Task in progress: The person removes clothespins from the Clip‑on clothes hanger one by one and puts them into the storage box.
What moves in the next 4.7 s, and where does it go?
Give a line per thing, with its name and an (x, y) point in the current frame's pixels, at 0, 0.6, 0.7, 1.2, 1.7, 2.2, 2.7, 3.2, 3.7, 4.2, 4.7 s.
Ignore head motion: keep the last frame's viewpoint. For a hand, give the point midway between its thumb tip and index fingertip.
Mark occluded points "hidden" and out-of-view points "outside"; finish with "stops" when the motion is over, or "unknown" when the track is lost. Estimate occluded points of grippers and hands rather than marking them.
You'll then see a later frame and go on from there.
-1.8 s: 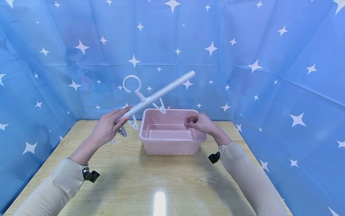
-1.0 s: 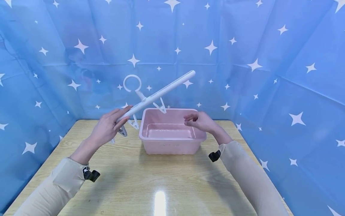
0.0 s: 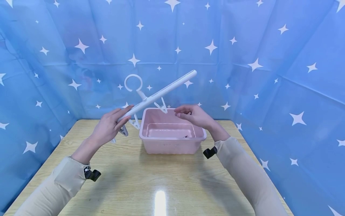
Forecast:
right hand: (180, 113) (176, 112) (176, 111) (173, 108) (171, 105) (168, 104) (167, 105) (167, 107) (167, 105) (169, 103) (169, 102)

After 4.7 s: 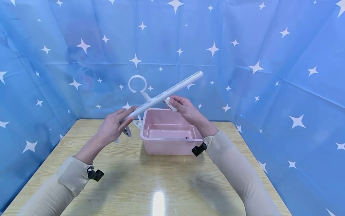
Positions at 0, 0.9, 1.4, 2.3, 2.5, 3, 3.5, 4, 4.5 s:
white clothespin: (171, 105) (170, 102) (170, 101) (172, 99) (173, 99) (175, 102) (180, 106) (182, 109) (183, 112)
right hand: (171, 102) (172, 102) (172, 100) (174, 99) (176, 100) (178, 103) (182, 107) (186, 110) (186, 112)

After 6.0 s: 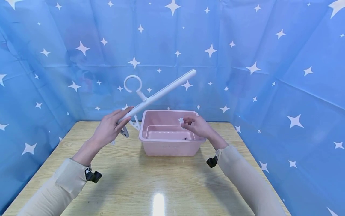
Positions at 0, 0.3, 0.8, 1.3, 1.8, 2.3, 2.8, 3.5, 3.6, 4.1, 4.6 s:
right hand: (185, 123) (185, 125) (185, 124) (184, 122) (184, 119) (183, 117) (183, 114) (184, 112) (184, 111) (185, 109) (186, 104)

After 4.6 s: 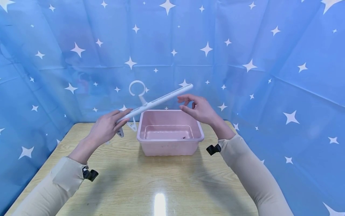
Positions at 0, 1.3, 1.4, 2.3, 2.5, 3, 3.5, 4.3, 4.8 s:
white clip-on clothes hanger: (149, 106) (150, 110) (150, 110) (151, 115) (151, 116) (151, 117) (151, 119) (151, 118) (153, 116)
left hand: (134, 115) (135, 118) (135, 119) (136, 121) (136, 122) (137, 123) (136, 123) (135, 122) (131, 118)
right hand: (182, 103) (182, 101) (182, 101) (179, 107) (180, 110) (179, 114) (178, 116) (179, 116) (182, 115)

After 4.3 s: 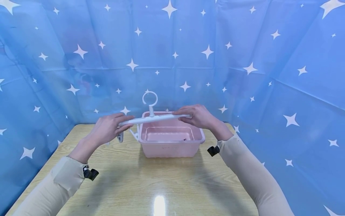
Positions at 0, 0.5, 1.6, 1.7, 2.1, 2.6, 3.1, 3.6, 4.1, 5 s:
white clip-on clothes hanger: (153, 119) (154, 117) (155, 113) (155, 112) (156, 110) (156, 108) (156, 107) stops
white clothespin: hidden hidden (111, 126) (111, 126) (111, 122) (112, 119) (112, 117) (113, 115) (110, 115) (110, 113)
left hand: (137, 123) (133, 119) (125, 112) (124, 111) (120, 107) (118, 109) (115, 109) (115, 107) stops
right hand: (180, 117) (183, 117) (186, 113) (187, 113) (188, 112) (189, 111) stops

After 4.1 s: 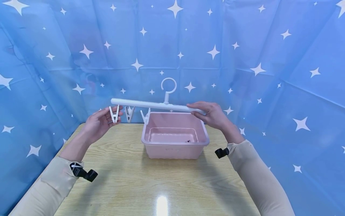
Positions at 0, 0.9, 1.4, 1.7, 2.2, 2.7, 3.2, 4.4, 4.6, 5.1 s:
white clip-on clothes hanger: (161, 106) (161, 106) (161, 105) (160, 106) (162, 102) (163, 97) stops
white clothespin: (114, 116) (114, 113) (114, 113) (114, 111) (116, 108) (124, 112) (135, 116) (150, 126) (151, 126) hidden
left hand: (119, 108) (120, 107) (121, 107) (120, 107) (121, 105) (129, 110) (139, 116) (155, 128) stops

